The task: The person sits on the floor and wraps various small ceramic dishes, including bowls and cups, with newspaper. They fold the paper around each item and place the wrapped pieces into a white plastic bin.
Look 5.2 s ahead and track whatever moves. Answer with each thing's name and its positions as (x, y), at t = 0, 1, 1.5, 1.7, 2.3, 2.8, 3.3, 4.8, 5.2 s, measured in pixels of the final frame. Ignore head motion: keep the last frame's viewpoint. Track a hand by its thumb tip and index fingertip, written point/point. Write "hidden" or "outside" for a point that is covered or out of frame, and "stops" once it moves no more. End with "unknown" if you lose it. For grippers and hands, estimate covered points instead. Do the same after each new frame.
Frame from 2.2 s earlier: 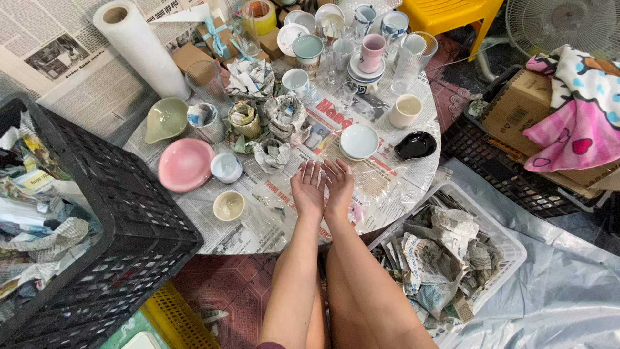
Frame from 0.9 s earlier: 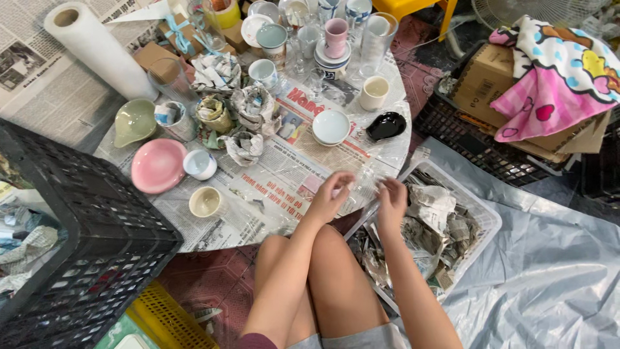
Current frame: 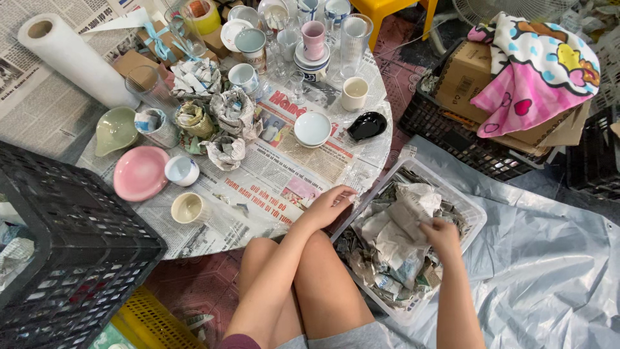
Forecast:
cream ceramic cup: (355, 93) (355, 93) (355, 93) (355, 93) (355, 93) (355, 93) (355, 93) (271, 193) (272, 199)
newspaper wrapping sheet: (399, 229) (289, 192) (276, 194) (278, 195) (275, 201) (281, 199) (273, 186) (257, 195) (258, 215)
left hand: (352, 199)/(354, 194) (247, 223)/(249, 212) (244, 213)/(240, 207) (250, 212)/(247, 209) (263, 213)/(258, 197) (294, 220)/(281, 187) (293, 216)/(277, 183) (288, 215)/(262, 187) (251, 212)/(244, 199)
right hand: (421, 225)/(426, 223) (332, 171)/(334, 172) (316, 183)/(320, 165) (319, 181)/(321, 170) (310, 177)/(320, 168) (316, 173)/(330, 152) (318, 150)/(326, 127) (284, 204)/(283, 195) (281, 214)/(277, 206)

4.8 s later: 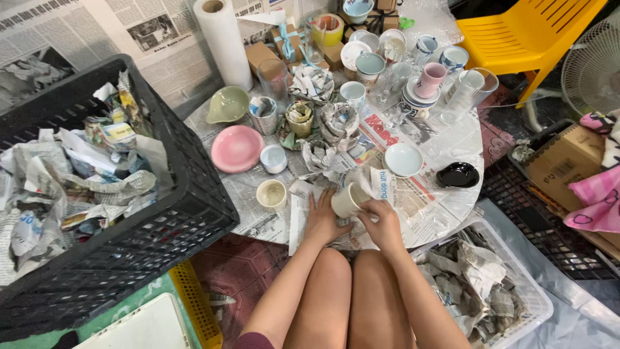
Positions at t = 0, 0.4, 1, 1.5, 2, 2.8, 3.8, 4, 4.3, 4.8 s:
cream ceramic cup: (349, 201) (347, 207) (347, 213) (343, 217) hidden hidden hidden hidden hidden hidden
newspaper wrapping sheet: (334, 199) (332, 216) (329, 217) (346, 195) (346, 211) (342, 210) (342, 212) (344, 208) (345, 208) (330, 208)
left hand: (352, 227)/(336, 193) (320, 212)/(318, 198) (310, 228)/(305, 210) (324, 187)/(322, 178) (346, 222)/(342, 215) (337, 209)/(337, 193) (331, 208)/(330, 194) (342, 204)/(342, 198) (340, 216)/(339, 207) (296, 234)/(283, 227)
right hand: (359, 216)/(361, 206) (352, 223)/(352, 215) (352, 231)/(354, 223) (351, 236)/(349, 227) (348, 222)/(363, 197) (354, 214)/(350, 200) (344, 232)/(346, 217) (345, 229)/(347, 214) (356, 215)/(365, 191) (343, 223)/(349, 201)

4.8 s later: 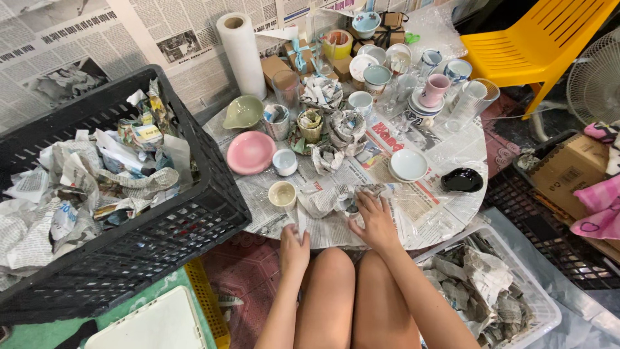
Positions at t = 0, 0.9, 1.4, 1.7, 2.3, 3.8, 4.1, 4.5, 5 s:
newspaper wrapping sheet: (339, 206) (345, 207) (345, 206) (345, 208) (356, 206) (359, 205) (361, 200) stops
left hand: (306, 231)/(294, 224) (336, 210)/(332, 207) (323, 214)/(318, 206) (327, 211)/(315, 197) (354, 223)/(350, 214) (357, 219)/(353, 213) (351, 217)/(349, 211) (349, 219)/(353, 205) (351, 220)/(351, 207)
right hand: (351, 220)/(357, 199) (347, 229)/(353, 201) (358, 216)/(356, 206) (360, 213)/(359, 206) (360, 211)/(360, 200) (365, 220)/(369, 209) (361, 229)/(359, 209) (362, 228)/(359, 210) (374, 194)/(379, 188)

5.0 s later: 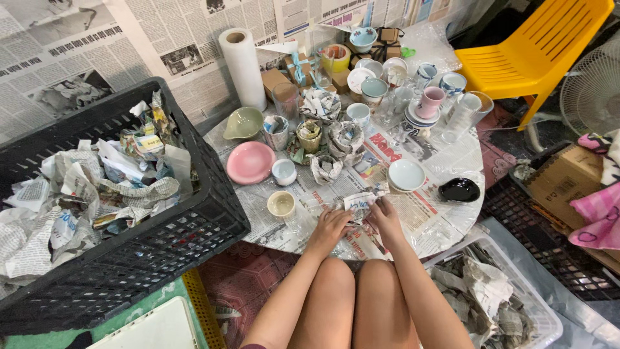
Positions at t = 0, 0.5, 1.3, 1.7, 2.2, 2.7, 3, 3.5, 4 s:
right hand: (373, 203)/(378, 197) (370, 204)/(370, 204) (357, 214)/(365, 197) (357, 210)/(362, 201) (360, 210)/(362, 208) (359, 212)/(361, 209) (358, 212)/(362, 210) (354, 208)/(363, 200) (358, 205)/(363, 202)

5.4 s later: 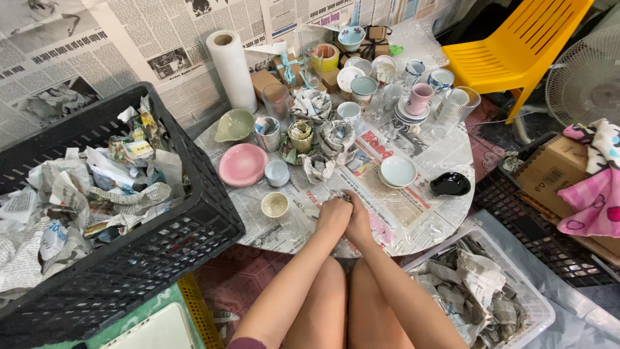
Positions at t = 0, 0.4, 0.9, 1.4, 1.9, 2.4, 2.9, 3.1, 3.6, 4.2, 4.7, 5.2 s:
newspaper wrapping sheet: (345, 199) (348, 199) (364, 174) (363, 133) (368, 140) stops
small newspaper piece with blue print: hidden hidden hidden hidden hidden hidden (433, 292) (434, 287) (455, 260) (384, 232) (363, 226) (361, 224)
left hand: (342, 212)/(342, 212) (349, 211)/(349, 209) (377, 195)/(360, 172) (359, 182)/(357, 175) (367, 190)/(362, 180) (421, 249)/(422, 243) (425, 281)/(418, 278) (420, 272)/(414, 269) (456, 286)/(447, 261) (345, 215)/(354, 220) (333, 216)/(325, 206) (324, 210)/(328, 211)
right hand: (333, 214)/(345, 191) (340, 213)/(349, 192) (355, 178)/(373, 165) (356, 147)/(371, 121) (373, 157)/(379, 134) (451, 260)/(455, 249) (416, 283)/(419, 279) (436, 279)/(438, 276) (466, 271)/(467, 272) (427, 231)/(422, 231) (401, 218)/(402, 219) (400, 223)/(408, 220)

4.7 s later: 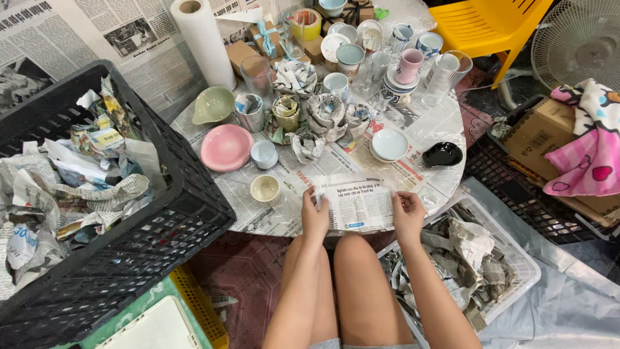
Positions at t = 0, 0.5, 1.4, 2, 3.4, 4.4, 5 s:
small newspaper piece with blue print: (356, 206) (353, 203) (427, 261) (429, 275) stops
large crumpled whitish newspaper sheet: (471, 242) (471, 242) (471, 242) (479, 239) (337, 207) stops
left hand: (325, 197)/(316, 187) (315, 191)/(319, 192) (426, 293)/(422, 282) (432, 268)/(419, 254) (292, 185)/(311, 176) (329, 196)/(332, 185) (288, 182)/(300, 172)
right hand: (394, 195)/(395, 196) (393, 199)/(402, 197) (434, 272)/(439, 260) (491, 238)/(494, 233) (377, 198)/(382, 180) (359, 205)/(358, 197) (395, 192)/(395, 189)

